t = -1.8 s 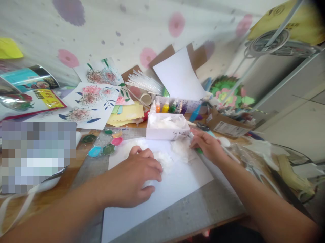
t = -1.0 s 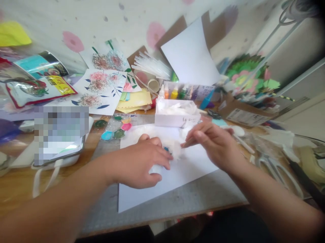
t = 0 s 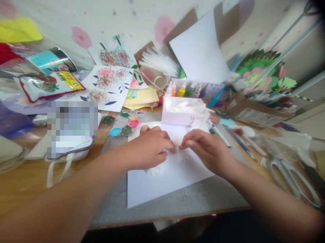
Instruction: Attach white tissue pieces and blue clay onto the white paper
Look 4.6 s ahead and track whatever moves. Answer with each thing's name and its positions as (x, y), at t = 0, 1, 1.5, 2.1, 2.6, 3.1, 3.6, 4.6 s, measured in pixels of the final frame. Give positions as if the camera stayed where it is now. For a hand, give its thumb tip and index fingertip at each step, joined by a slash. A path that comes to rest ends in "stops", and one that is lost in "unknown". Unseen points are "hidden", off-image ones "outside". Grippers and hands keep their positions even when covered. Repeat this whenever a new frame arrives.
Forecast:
thin wooden stick: (182, 146) (179, 147) (188, 143) (188, 149) (213, 136) (198, 143) (199, 137) (178, 147)
left hand: (164, 152)/(175, 155) (163, 149)/(172, 153) (166, 154)/(175, 157) (167, 155)/(176, 157) (167, 155)/(177, 157) (168, 158)/(175, 161) (170, 169)/(179, 164) (169, 176)/(177, 165)
right hand: (186, 141)/(186, 148) (181, 146)/(180, 150) (193, 137)/(189, 143) (195, 143)/(192, 146) (214, 127)/(213, 133) (200, 137)/(197, 142) (207, 131)/(201, 135) (182, 144)/(180, 149)

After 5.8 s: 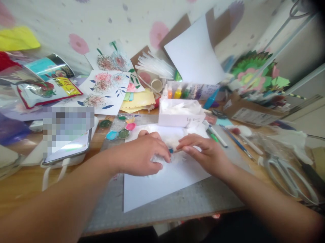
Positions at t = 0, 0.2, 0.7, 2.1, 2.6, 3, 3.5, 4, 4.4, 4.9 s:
thin wooden stick: (180, 150) (180, 153) (212, 141) (210, 132) (214, 129) (178, 149) (181, 149) (174, 149) (177, 150) (182, 145)
left hand: (160, 165)/(172, 166) (161, 162)/(170, 163) (160, 166)/(169, 168) (161, 167)/(170, 167) (161, 167)/(169, 167) (161, 167)/(170, 170) (161, 169)/(169, 170) (161, 169)/(169, 170) (161, 156)/(166, 160) (163, 167)/(171, 168)
right hand: (184, 148)/(180, 150) (184, 152)/(181, 153) (215, 131)/(213, 137) (213, 122)/(212, 128) (223, 116)/(221, 122) (186, 143)/(182, 148) (189, 137)/(184, 143) (175, 145)/(175, 151) (184, 144)/(180, 149) (190, 141)/(184, 145)

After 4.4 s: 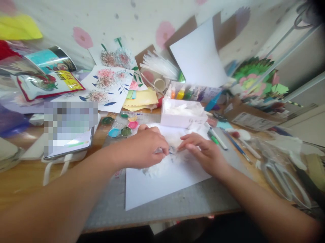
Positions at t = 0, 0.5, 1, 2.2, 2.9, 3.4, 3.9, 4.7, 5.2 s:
thin wooden stick: (180, 150) (185, 146) (185, 149) (213, 123) (184, 145) (177, 150) (184, 146) (208, 132) (213, 133)
left hand: (164, 155)/(168, 160) (166, 167)/(173, 167) (167, 166)/(174, 166) (164, 164)/(172, 165) (164, 165)/(171, 168) (164, 166)/(172, 168) (163, 158)/(169, 160) (164, 164)/(171, 166) (164, 164)/(172, 165)
right hand: (187, 144)/(182, 149) (194, 142)/(187, 145) (196, 144)/(191, 148) (218, 116)/(214, 121) (194, 133)/(190, 140) (178, 145)/(177, 152) (191, 143)/(185, 146) (215, 129)/(208, 133) (219, 127)/(213, 133)

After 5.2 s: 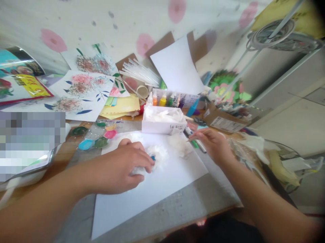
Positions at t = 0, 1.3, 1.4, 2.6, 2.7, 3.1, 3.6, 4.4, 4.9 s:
thin wooden stick: (192, 139) (191, 137) (191, 137) (158, 154) (158, 155) (154, 158) (159, 157) (162, 158) (191, 142)
right hand: (196, 133)/(192, 139) (190, 133)/(187, 135) (190, 133)/(188, 137) (160, 149)/(159, 155) (161, 148)/(159, 154) (155, 153)/(155, 160) (164, 154)/(160, 159) (166, 154)/(163, 159) (193, 135)/(191, 141)

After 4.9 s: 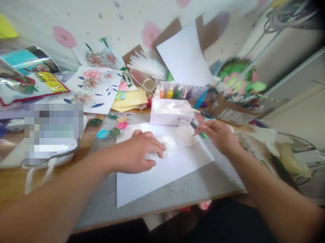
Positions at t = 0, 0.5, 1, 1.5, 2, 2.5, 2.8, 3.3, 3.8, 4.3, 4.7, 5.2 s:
thin wooden stick: (198, 132) (196, 139) (199, 129) (170, 143) (166, 143) (171, 140) (165, 144) (174, 142) (168, 141) (171, 143) (176, 138) (198, 124)
left hand: (155, 162)/(162, 162) (154, 163)/(162, 162) (152, 166)/(162, 164) (152, 166)/(161, 165) (152, 165)/(161, 164) (152, 157)/(160, 157) (152, 156)/(160, 155) (154, 160)/(164, 157) (153, 160)/(163, 157) (154, 160)/(163, 157) (153, 162)/(165, 157) (152, 161)/(166, 156)
right hand: (200, 125)/(198, 131) (197, 134)/(195, 139) (201, 122)/(199, 130) (171, 132)/(171, 140) (167, 138)/(167, 143) (175, 134)/(171, 139) (168, 140)/(166, 145) (178, 137)/(174, 143) (172, 139)/(168, 143) (177, 138)/(173, 142) (183, 133)/(178, 137) (200, 119)/(196, 125)

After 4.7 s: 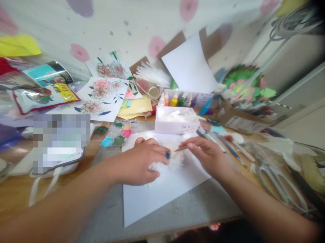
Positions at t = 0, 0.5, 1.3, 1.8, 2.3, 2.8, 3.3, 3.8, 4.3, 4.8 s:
thin wooden stick: (181, 148) (205, 132) (195, 132) (201, 140) (174, 149) (170, 150) (173, 150) (172, 155) (170, 153) (174, 148)
left hand: (157, 173)/(169, 168) (156, 173)/(171, 167) (155, 173)/(170, 167) (155, 175)/(170, 168) (158, 178)/(171, 169) (157, 176)/(170, 168) (159, 172)/(168, 166) (160, 170)/(168, 161) (160, 168)/(168, 160) (164, 172)/(169, 162)
right hand: (188, 142)/(184, 146) (206, 127)/(203, 133) (197, 129)/(193, 133) (202, 127)/(202, 135) (175, 138)/(176, 145) (170, 146)/(170, 152) (177, 142)/(176, 150) (177, 148)/(175, 154) (175, 147)/(172, 152) (178, 143)/(176, 148)

